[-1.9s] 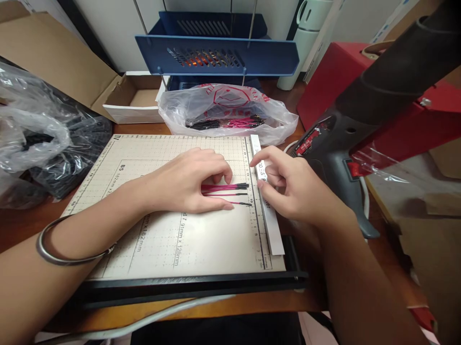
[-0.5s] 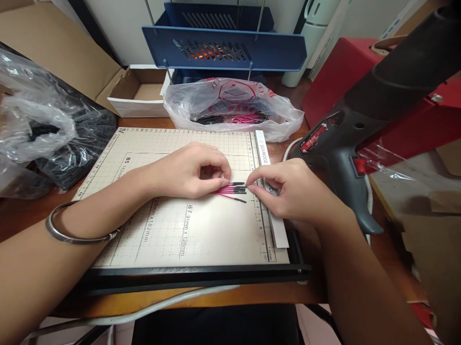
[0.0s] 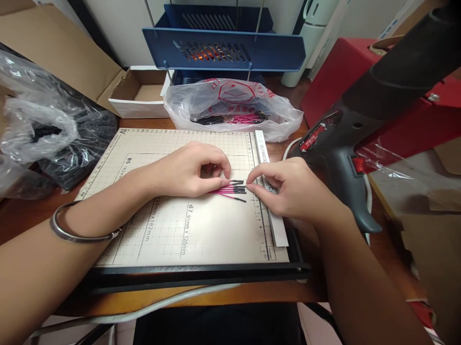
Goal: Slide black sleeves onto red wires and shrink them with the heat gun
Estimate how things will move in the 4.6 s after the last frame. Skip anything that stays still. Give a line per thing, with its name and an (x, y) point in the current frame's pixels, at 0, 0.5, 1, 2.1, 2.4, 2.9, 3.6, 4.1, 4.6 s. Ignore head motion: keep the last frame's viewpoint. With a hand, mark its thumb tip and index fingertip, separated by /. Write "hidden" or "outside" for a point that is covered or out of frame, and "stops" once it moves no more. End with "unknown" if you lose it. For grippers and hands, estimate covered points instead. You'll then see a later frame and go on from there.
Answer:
bundle of red wires with black sleeves: (230, 190) (228, 190) (228, 187) (227, 186) (228, 185) (228, 187) (229, 191) (199, 191) (139, 84)
left hand: (227, 184)/(227, 185) (227, 182)/(227, 185) (234, 194)/(225, 187) (229, 192)/(223, 188) (231, 191)/(223, 187) (229, 188)/(223, 187) (211, 188)/(204, 198) (175, 185)/(174, 196) (151, 91)/(138, 88)
right hand: (254, 186)/(248, 189) (254, 181)/(250, 186) (253, 190)/(252, 192) (247, 201)/(252, 199) (254, 193)/(253, 196) (256, 188)/(248, 190) (257, 178)/(252, 181) (254, 176)/(250, 179) (260, 171)/(254, 177)

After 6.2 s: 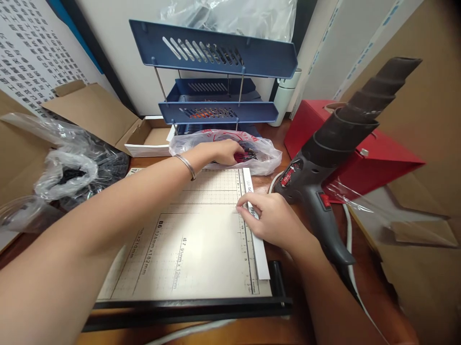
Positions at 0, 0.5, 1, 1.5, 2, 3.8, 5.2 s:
bundle of red wires with black sleeves: hidden hidden hidden hidden hidden (242, 154) (229, 212)
left hand: (239, 161)/(243, 159) (244, 160)/(246, 159) (245, 158)/(247, 160) (251, 156)/(253, 156) (242, 161)/(242, 164) (243, 156)/(244, 159) (225, 206)/(227, 208)

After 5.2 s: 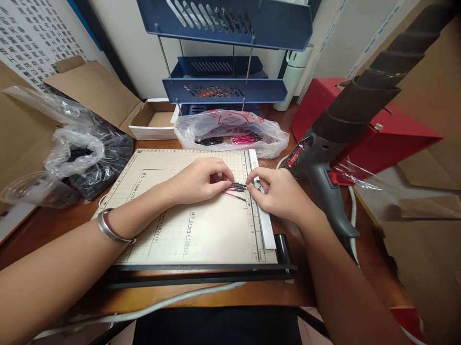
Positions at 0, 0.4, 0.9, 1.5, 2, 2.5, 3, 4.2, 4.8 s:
single red wire with black sleeve: hidden hidden hidden (234, 182) (234, 180) (234, 180) (239, 176) (239, 168) (240, 167)
left hand: (231, 183)/(232, 185) (231, 183)/(232, 187) (231, 184)/(231, 190) (228, 181)/(234, 185) (227, 179)/(228, 183) (228, 177)/(230, 180) (234, 175)/(234, 177) (239, 168)/(238, 174) (238, 167)/(235, 173)
right hand: (252, 187)/(248, 186) (251, 187)/(250, 189) (249, 189)/(245, 192) (246, 184)/(242, 185) (247, 185)/(241, 186) (251, 172)/(254, 153) (247, 176)/(243, 176) (244, 172)/(241, 173) (246, 171)/(245, 176)

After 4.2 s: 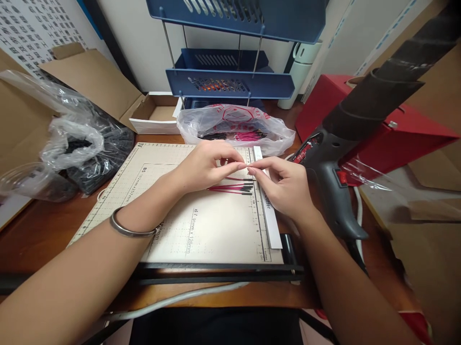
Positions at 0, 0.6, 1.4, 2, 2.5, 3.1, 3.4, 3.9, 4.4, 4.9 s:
left hand: (246, 165)/(244, 171) (244, 164)/(240, 170) (245, 161)/(243, 161) (246, 158)/(243, 167) (244, 162)/(242, 167) (236, 170)/(236, 175) (233, 168)/(233, 171) (235, 180)/(231, 181) (235, 178)/(235, 181) (236, 171)/(234, 173)
right hand: (250, 170)/(246, 171) (252, 169)/(250, 174) (254, 167)/(255, 173) (252, 167)/(253, 173) (253, 168)/(256, 173) (250, 171)/(247, 168) (259, 164)/(254, 161) (255, 171)/(252, 173) (256, 171)/(252, 173) (248, 178)/(244, 180)

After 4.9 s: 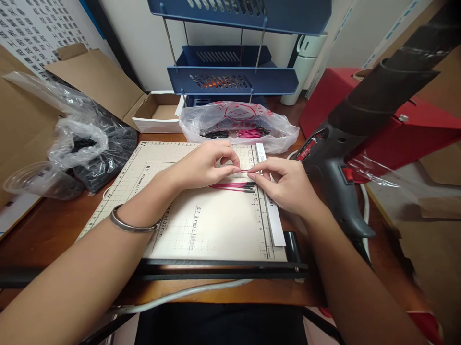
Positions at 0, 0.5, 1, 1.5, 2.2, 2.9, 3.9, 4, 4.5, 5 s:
single red wire with black sleeve: (243, 171) (247, 167) (248, 166) (250, 166) (250, 167) (253, 168) (254, 172) (254, 172) (254, 169) (249, 163)
left hand: (238, 169)/(237, 172) (244, 167)/(241, 172) (243, 166)/(240, 170) (245, 170)/(243, 173) (249, 170)/(248, 177) (252, 171)/(249, 176) (251, 169)/(240, 183) (250, 171)/(240, 184) (253, 166)/(242, 175) (251, 172)/(250, 167)
right hand: (250, 176)/(247, 178) (252, 171)/(248, 172) (254, 170)/(249, 171) (255, 171)/(250, 173) (252, 169)/(257, 178) (251, 170)/(257, 178) (252, 173)/(266, 180) (252, 174)/(267, 180) (256, 172)/(268, 177) (257, 170)/(267, 173)

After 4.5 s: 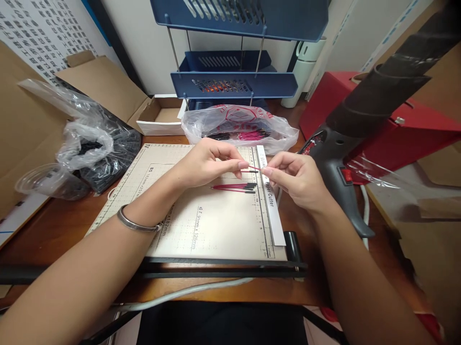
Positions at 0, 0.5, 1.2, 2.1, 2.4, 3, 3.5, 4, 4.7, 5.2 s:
single red wire with black sleeve: (254, 168) (249, 162) (251, 168) (250, 171) (251, 170) (246, 169) (245, 169) (244, 176) stops
left hand: (254, 165)/(243, 174) (251, 171)/(250, 166) (251, 172)/(255, 173) (252, 169)/(233, 185) (253, 167)/(241, 180) (244, 147)/(243, 171) (235, 170)/(237, 173) (236, 174)/(234, 177) (239, 167)/(237, 170) (238, 170)/(236, 172)
right hand: (256, 171)/(268, 176) (258, 169)/(268, 172) (254, 169)/(258, 173) (252, 173)/(259, 177) (254, 171)/(260, 175) (255, 170)/(257, 171) (255, 170)/(255, 166) (258, 168)/(256, 168) (257, 182)/(253, 186) (255, 184)/(254, 188)

